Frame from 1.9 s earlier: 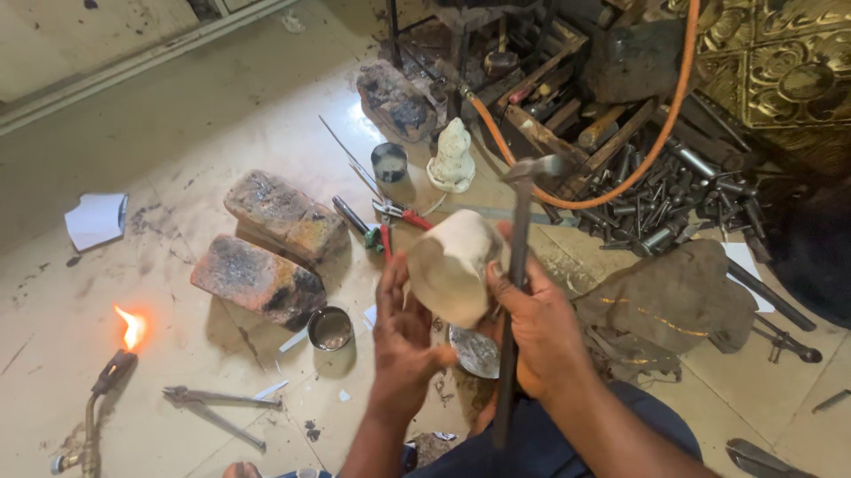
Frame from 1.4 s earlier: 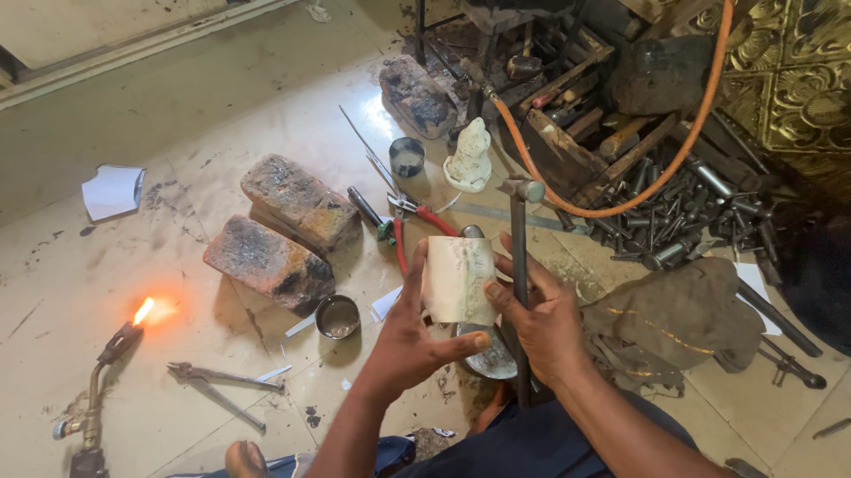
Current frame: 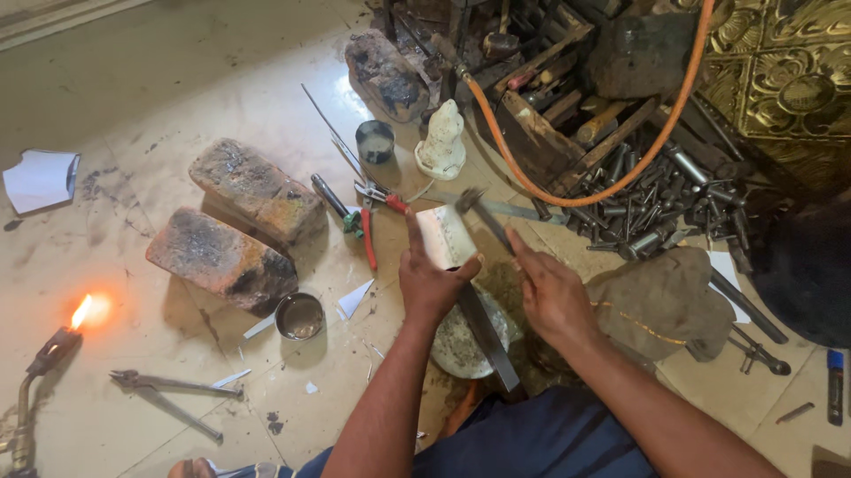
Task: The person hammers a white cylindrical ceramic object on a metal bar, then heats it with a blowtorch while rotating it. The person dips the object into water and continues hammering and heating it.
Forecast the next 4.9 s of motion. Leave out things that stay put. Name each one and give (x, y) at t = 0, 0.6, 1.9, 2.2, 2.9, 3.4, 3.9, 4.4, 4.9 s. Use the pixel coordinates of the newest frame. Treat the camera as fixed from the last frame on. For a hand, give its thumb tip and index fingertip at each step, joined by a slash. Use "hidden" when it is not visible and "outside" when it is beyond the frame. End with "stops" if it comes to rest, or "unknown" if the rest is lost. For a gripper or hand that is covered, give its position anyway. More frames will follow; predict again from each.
white cylindrical object: (445, 238) (445, 241) (450, 255) (450, 254) (441, 243) (441, 247) (442, 254) (443, 245) (440, 225)
small metal hammer: (495, 228) (497, 221) (464, 241) (477, 227) stops
left hand: (478, 262)/(402, 210) (479, 264)/(405, 212) (485, 289)/(409, 236) (488, 285)/(408, 237) (477, 274)/(399, 236) (472, 271)/(418, 240) (472, 279)/(414, 242) (471, 273)/(423, 234) (470, 251)/(427, 213)
right hand: (530, 278)/(515, 224) (520, 274)/(506, 228) (512, 292)/(487, 243) (517, 288)/(495, 237) (517, 285)/(498, 246) (513, 275)/(496, 233) (517, 282)/(496, 238) stops

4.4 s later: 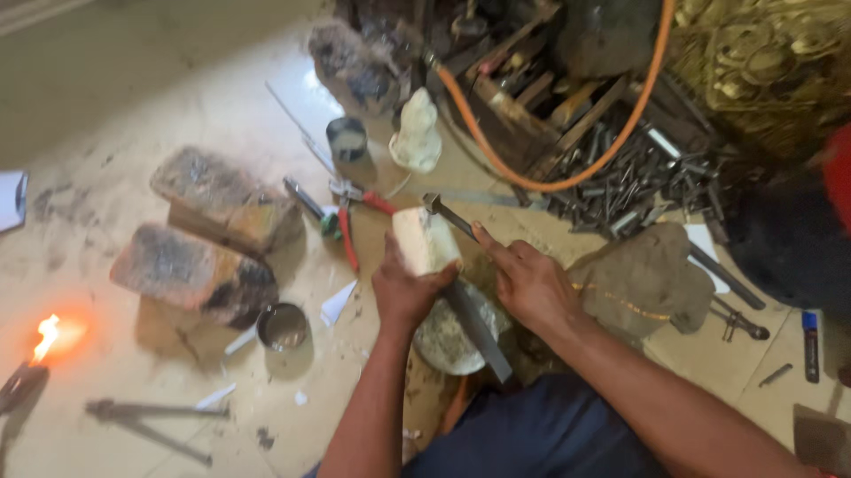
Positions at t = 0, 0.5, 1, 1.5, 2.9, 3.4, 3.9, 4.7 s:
white cylindrical object: (425, 240) (421, 220) (418, 211) (420, 211) (425, 228) (425, 235) (425, 234) (422, 213)
small metal hammer: (456, 222) (455, 223) (449, 229) (451, 230) (471, 207) (463, 207) (459, 210) (445, 231)
left hand: (456, 266)/(405, 230) (454, 244)/(407, 209) (450, 235)/(410, 203) (450, 237)/(417, 205) (453, 260)/(408, 214) (452, 265)/(407, 224) (452, 263)/(407, 218) (448, 242)/(413, 200)

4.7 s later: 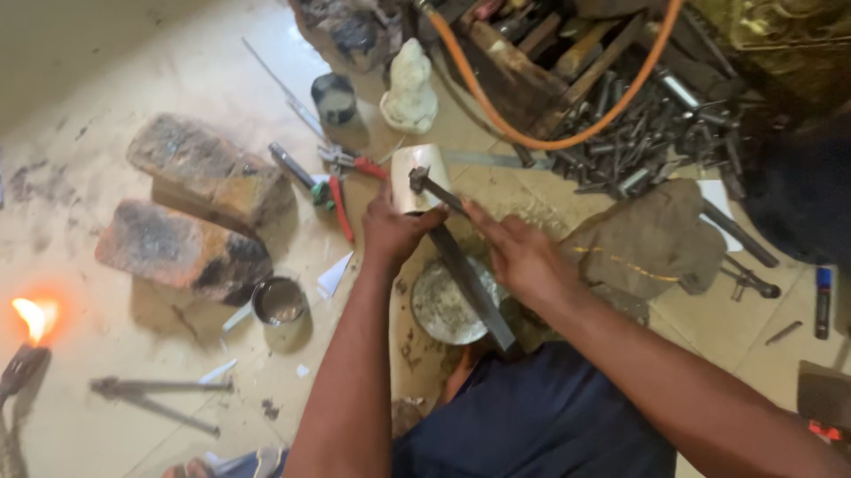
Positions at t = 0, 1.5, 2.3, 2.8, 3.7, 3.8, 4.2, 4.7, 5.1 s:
white cylindrical object: (419, 178) (245, 367) outside outside (193, 191) (192, 191) (205, 189) stops
small metal hammer: (444, 197) (543, 225) (567, 241) stops
left hand: (447, 208)/(409, 164) (317, 389)/(220, 303) outside/(284, 424) outside/(305, 426) (222, 457)/(130, 459) (224, 459)/(133, 458) (222, 463)/(120, 462) (209, 464)/(103, 467) (203, 466)/(125, 468)
right hand: (500, 240)/(473, 191) (519, 246)/(514, 204) outside/(380, 405) outside/(372, 428) (232, 219)/(235, 144) (230, 216)/(235, 143) (234, 212)/(252, 140) (280, 184)/(292, 129) (306, 342)/(293, 335)

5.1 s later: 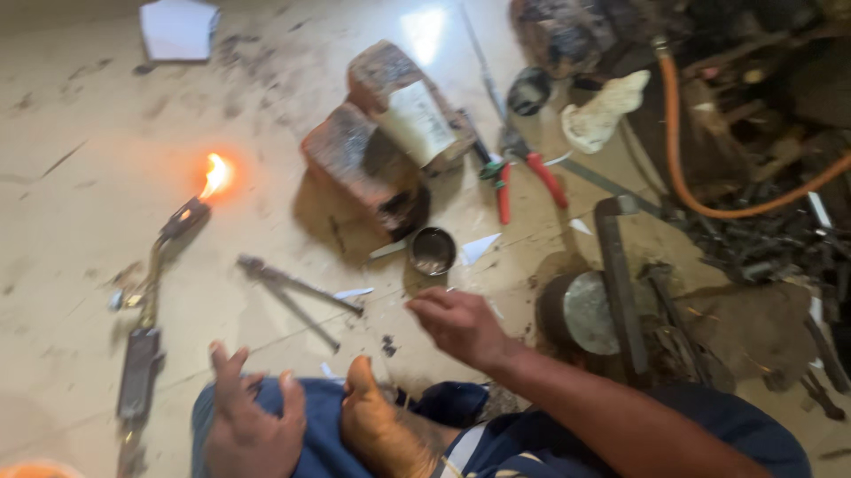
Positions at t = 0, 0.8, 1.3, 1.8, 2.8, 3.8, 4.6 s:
red-handled pliers: (521, 162) (512, 171) (599, 206) stops
long metal tweezers: (496, 100) (496, 100) (492, 93) (507, 144) (462, 255) (484, 130) (468, 125)
left hand: (288, 374)/(230, 347) (262, 357)/(191, 331) (255, 365)/(196, 339) (285, 380)/(221, 346) (292, 366)/(228, 324) stops
right hand: (426, 297)/(417, 286) (500, 170)/(497, 152) (493, 121)/(491, 97) (512, 160)/(521, 148) (491, 254)/(479, 253) (501, 141)/(500, 132) (490, 138)/(491, 129)

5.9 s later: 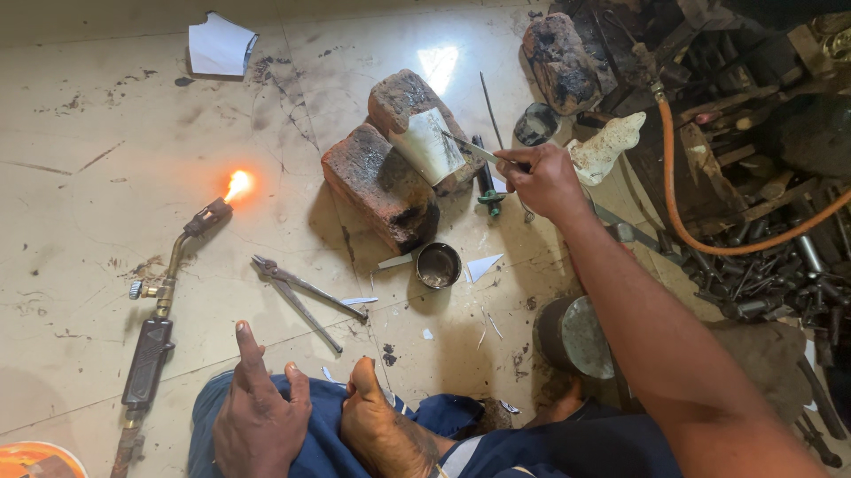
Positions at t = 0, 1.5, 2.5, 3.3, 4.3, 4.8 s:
gas blowtorch: (162, 309) (169, 304) (386, 244) (387, 297) (391, 291) (386, 297)
long metal tweezers: (483, 151) (490, 271) (492, 294) stops
left hand: (290, 369)/(234, 322) (193, 344)/(95, 320) (384, 271)/(334, 222) (398, 239)/(376, 264) (393, 224)/(382, 252) (388, 223)/(379, 248)
right hand: (497, 164)/(495, 153) (488, 290)/(500, 276) (387, 303)/(360, 282) (409, 321)/(376, 324) (409, 311)/(383, 321) (405, 310)/(378, 314)

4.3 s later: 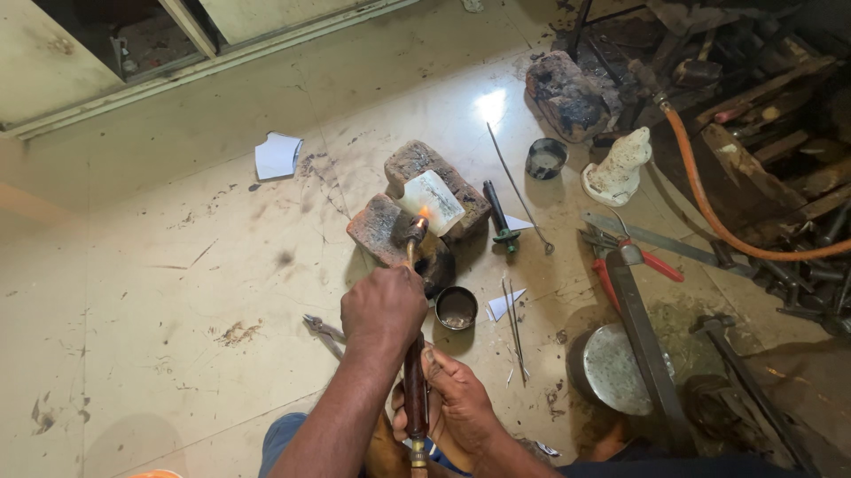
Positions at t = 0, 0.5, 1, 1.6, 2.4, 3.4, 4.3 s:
gas blowtorch: (414, 335) (411, 340) (405, 342) (404, 331) (400, 336) (403, 313) (429, 314)
left hand: (407, 275)/(405, 300) (403, 274)/(402, 296) (399, 272)/(396, 295) (399, 267)/(390, 297) (393, 261)/(390, 286) (409, 317)/(404, 323) (450, 335)/(420, 283)
right hand: (427, 353)/(406, 363) (424, 352)/(402, 357) (419, 353)/(397, 359) (418, 352)/(394, 347) (412, 349)/(390, 357) (417, 348)/(397, 331) (428, 292)/(421, 266)

